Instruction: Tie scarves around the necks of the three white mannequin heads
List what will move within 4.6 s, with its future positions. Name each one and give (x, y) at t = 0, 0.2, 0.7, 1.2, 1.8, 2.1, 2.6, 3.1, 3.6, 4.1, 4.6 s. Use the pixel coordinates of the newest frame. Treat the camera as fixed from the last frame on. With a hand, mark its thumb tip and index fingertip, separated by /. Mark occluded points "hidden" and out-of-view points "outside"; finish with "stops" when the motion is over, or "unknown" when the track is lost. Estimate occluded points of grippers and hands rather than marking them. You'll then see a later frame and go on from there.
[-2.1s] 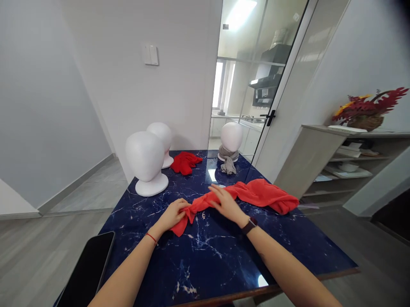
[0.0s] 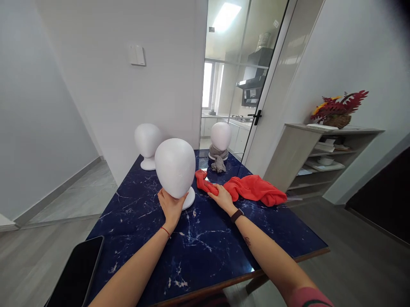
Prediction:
coral-orange scarf: (241, 188) (240, 188) (241, 189) (240, 188) (241, 188) (242, 189) (239, 205) (236, 213) (204, 220) (208, 223) (214, 223)
left hand: (186, 193)/(169, 186) (187, 193)/(168, 183) (187, 193)/(168, 185) (187, 194)/(166, 185) (183, 214)/(172, 204) (211, 224)/(218, 211) (209, 231)/(218, 219) (210, 232)/(216, 252) (150, 208)/(155, 234) (157, 235)/(162, 220) (184, 270)/(189, 265)
right hand: (209, 192)/(212, 187) (207, 195)/(209, 184) (208, 195)/(209, 184) (211, 194)/(209, 185) (218, 185)/(216, 184) (219, 192)/(216, 187) (222, 235)/(214, 218) (246, 218)/(238, 207) (239, 225)/(229, 227) (227, 210)/(223, 212) (233, 196)/(224, 198)

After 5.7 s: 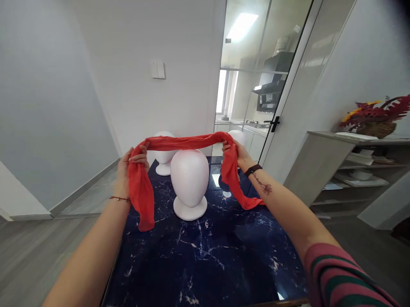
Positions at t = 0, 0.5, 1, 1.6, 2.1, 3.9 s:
coral-orange scarf: (195, 142) (217, 199) (208, 217) (208, 220) (213, 230) (189, 237)
left hand: (135, 149)/(143, 142) (164, 194)/(166, 187) (180, 208)/(184, 202) (182, 210)/(185, 206) (183, 211)/(186, 206) (185, 212)/(176, 211)
right hand: (229, 140)/(227, 140) (213, 176)/(212, 178) (207, 201)/(202, 205) (206, 202)/(201, 204) (217, 239)/(213, 215) (182, 246)/(185, 238)

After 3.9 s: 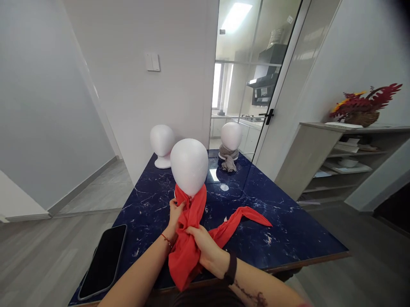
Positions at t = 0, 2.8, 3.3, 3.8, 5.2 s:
coral-orange scarf: (191, 221) (210, 203) (174, 188) (187, 210) (187, 212)
left hand: (185, 200)/(177, 200) (182, 199)/(185, 198) (186, 196)/(183, 191) (183, 197)/(186, 194) (181, 216)/(189, 207)
right hand: (185, 227)/(187, 221) (248, 198)/(231, 172) (176, 131)/(175, 133) (214, 167)/(212, 169) (189, 203)/(188, 209)

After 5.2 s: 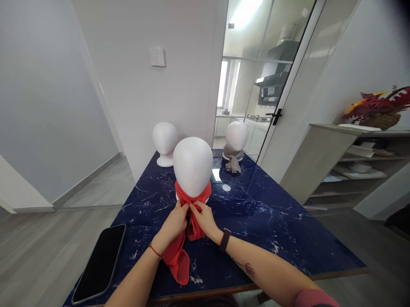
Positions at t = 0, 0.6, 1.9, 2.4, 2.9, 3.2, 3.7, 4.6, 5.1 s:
coral-orange scarf: (189, 213) (190, 220) (198, 222) (197, 219) (198, 217) (199, 218) (199, 219) (199, 214) (197, 213)
left hand: (182, 218)/(190, 208) (189, 205)/(191, 203) (200, 219)/(191, 202) (203, 212)/(199, 208) (197, 204)/(202, 206) (201, 207)/(198, 204) (200, 207)/(203, 208) (200, 212)/(202, 208) (195, 209)/(188, 200)
right hand: (191, 204)/(190, 210) (195, 208)/(190, 208) (200, 232)/(196, 230) (217, 214)/(213, 215) (204, 207)/(202, 210) (203, 201)/(200, 202) (204, 207)/(204, 199) (205, 211)/(198, 210) (208, 201)/(209, 201)

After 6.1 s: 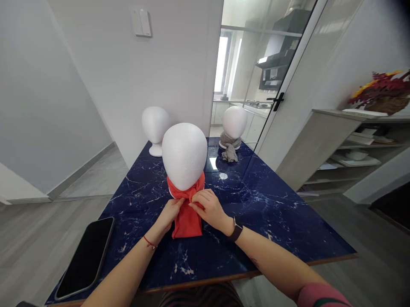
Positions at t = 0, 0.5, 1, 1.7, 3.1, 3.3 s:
coral-orange scarf: (186, 207) (187, 200) (192, 204) (196, 213) stops
left hand: (188, 198)/(187, 206) (186, 197)/(190, 202) (190, 203)/(193, 202) (191, 234)/(192, 243) (195, 203)/(192, 212) (193, 202)/(189, 212)
right hand: (191, 204)/(192, 205) (183, 224)/(189, 220) (197, 191)/(199, 200) (198, 200)/(197, 196) (196, 217)/(195, 208) (198, 212)/(198, 210)

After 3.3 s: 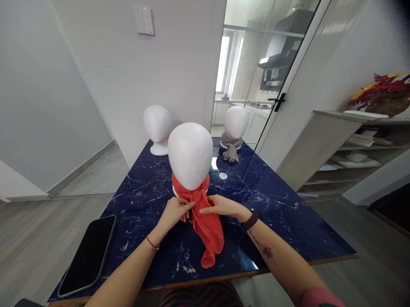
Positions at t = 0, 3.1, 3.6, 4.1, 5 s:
coral-orange scarf: (201, 213) (258, 177) stops
left hand: (195, 201)/(191, 211) (196, 202)/(199, 192) (188, 198)/(191, 190) (186, 195)/(190, 190) (177, 192)/(177, 178)
right hand: (200, 211)/(199, 209) (278, 171)/(277, 169) unknown

